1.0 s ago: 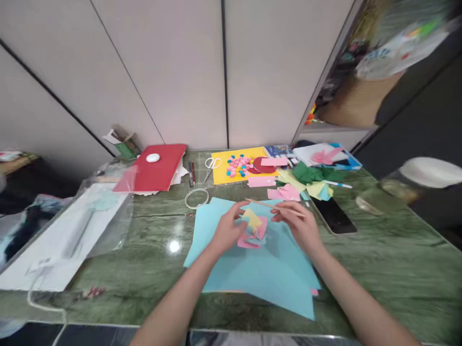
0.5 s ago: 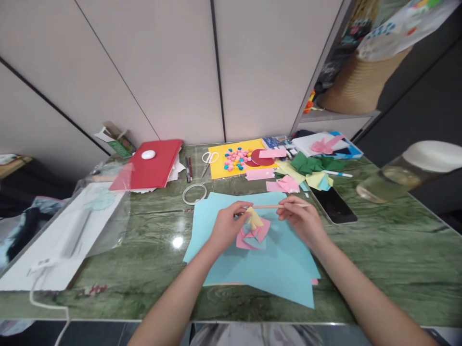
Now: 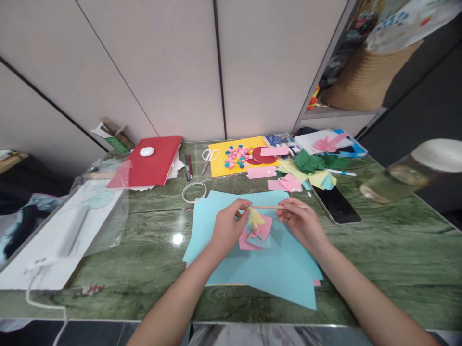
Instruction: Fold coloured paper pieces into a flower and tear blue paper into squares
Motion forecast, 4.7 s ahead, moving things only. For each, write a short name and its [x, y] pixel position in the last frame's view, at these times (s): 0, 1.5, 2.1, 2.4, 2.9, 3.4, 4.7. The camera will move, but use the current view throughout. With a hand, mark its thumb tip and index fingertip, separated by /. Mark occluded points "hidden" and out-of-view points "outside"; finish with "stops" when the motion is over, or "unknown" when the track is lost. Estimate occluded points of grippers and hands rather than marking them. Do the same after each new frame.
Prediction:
left hand: [247, 213]/[252, 207] [246, 212]/[249, 207] [246, 211]/[246, 206] [246, 211]/[246, 208] [243, 209]/[244, 209] [242, 210]/[241, 209] [245, 215]/[243, 214]

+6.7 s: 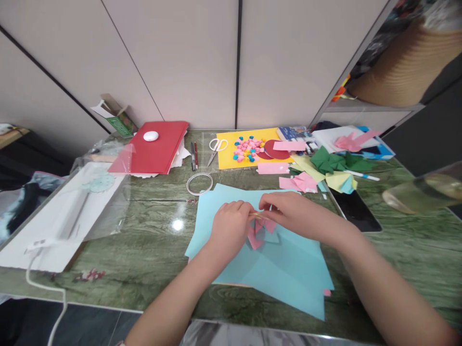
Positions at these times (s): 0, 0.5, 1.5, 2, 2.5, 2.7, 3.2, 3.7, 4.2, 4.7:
thin wooden stick: [260, 213] [266, 212] [269, 212] [267, 210] [267, 209] [267, 209] [267, 209] [268, 208] [265, 208] hidden
right hand: [266, 212]/[266, 219] [275, 210]/[278, 217] [279, 211]/[282, 217] [273, 211]/[281, 218] [271, 209]/[279, 219] [272, 208]/[278, 217] [270, 208]/[277, 218] [278, 208]/[275, 213] [270, 207]/[274, 216] [263, 209]/[272, 218]

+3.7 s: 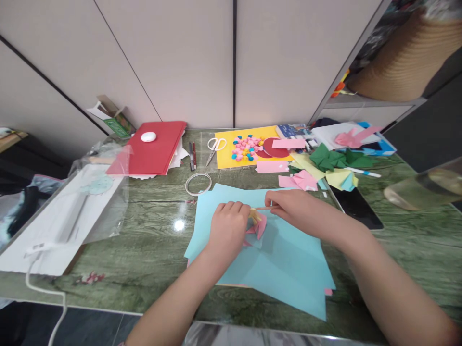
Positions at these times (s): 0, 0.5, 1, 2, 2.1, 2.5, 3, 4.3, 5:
thin wooden stick: [267, 208] [264, 208] hidden hidden hidden [276, 190] [270, 198] [267, 201] [266, 201]
left hand: [247, 218]/[246, 214] [246, 218]/[246, 215] [249, 219]/[248, 217] [247, 215]/[247, 216] [246, 212]/[247, 214] [245, 210]/[246, 214] [241, 202]/[243, 210] [251, 213]/[247, 217] [250, 215]/[245, 211]
right hand: [277, 207]/[274, 213] [269, 206]/[273, 215] [261, 209]/[271, 217] [266, 206]/[266, 215] [269, 207]/[267, 214] [279, 194]/[281, 200] [268, 202]/[282, 210] [267, 206]/[283, 214] [268, 206]/[283, 214]

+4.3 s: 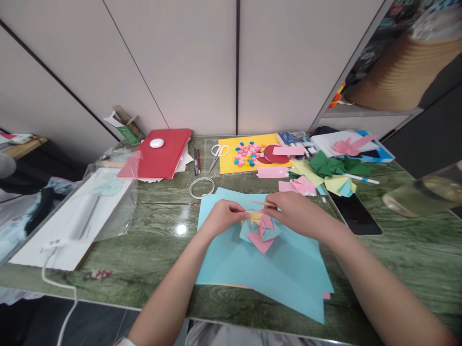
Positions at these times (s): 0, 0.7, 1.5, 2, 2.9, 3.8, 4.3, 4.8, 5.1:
pink, yellow and blue paper flower: [260, 231] [260, 231] [260, 231] [259, 230] [260, 229] [256, 219] [257, 223] stops
left hand: [251, 215]/[247, 219] [251, 217]/[246, 214] [252, 216]/[247, 218] [249, 214]/[249, 218] [245, 207]/[244, 210] [246, 205]/[247, 205] [250, 208]/[255, 203] [253, 208]/[253, 207] [252, 208]/[253, 206]
right hand: [266, 209]/[281, 216] [267, 209]/[281, 216] [268, 209]/[281, 216] [267, 209]/[281, 216] [268, 208]/[280, 216] [262, 202]/[268, 212] [261, 204]/[270, 214] [262, 207]/[267, 215] [264, 206]/[271, 216]

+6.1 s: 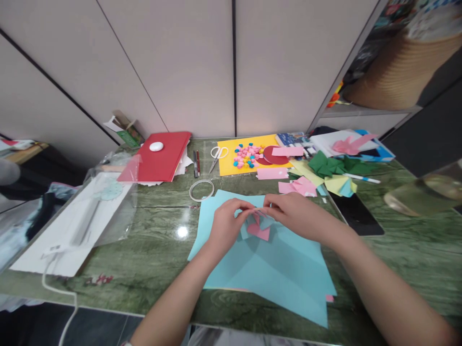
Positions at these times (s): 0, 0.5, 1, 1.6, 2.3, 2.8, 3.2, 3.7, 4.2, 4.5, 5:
thin wooden stick: hidden hidden hidden [266, 213] [266, 211] [292, 213] [292, 210] [290, 209] [290, 208] [292, 209] [294, 210]
right hand: [264, 209]/[271, 218] [265, 209]/[269, 216] [265, 210]/[269, 219] [262, 213]/[268, 218] [261, 213]/[266, 212] [261, 210]/[264, 212] [260, 211]/[264, 215] [259, 212]/[264, 215] [262, 215]/[263, 218] [267, 217]/[262, 217] [268, 218]/[260, 221]

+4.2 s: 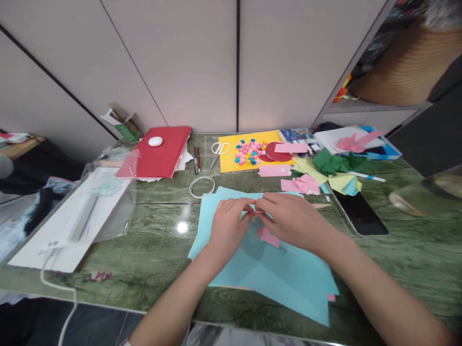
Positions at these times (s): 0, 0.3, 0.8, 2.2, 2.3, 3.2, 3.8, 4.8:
thin wooden stick: [295, 207] [297, 208] [300, 209] [268, 213] [267, 213] [271, 212] [270, 213] hidden
left hand: [252, 213]/[255, 205] [251, 213]/[255, 205] [249, 212]/[255, 206] [255, 214]/[258, 213] [257, 215]/[258, 213] [257, 215]/[259, 215] [256, 216]/[258, 214] [258, 212]/[253, 207]
right hand: [265, 213]/[266, 216] [270, 215]/[265, 216] [272, 217]/[264, 219] [275, 215]/[275, 221] [279, 214]/[278, 221] [281, 212]/[274, 217] [280, 212]/[276, 219] [287, 212]/[282, 211]

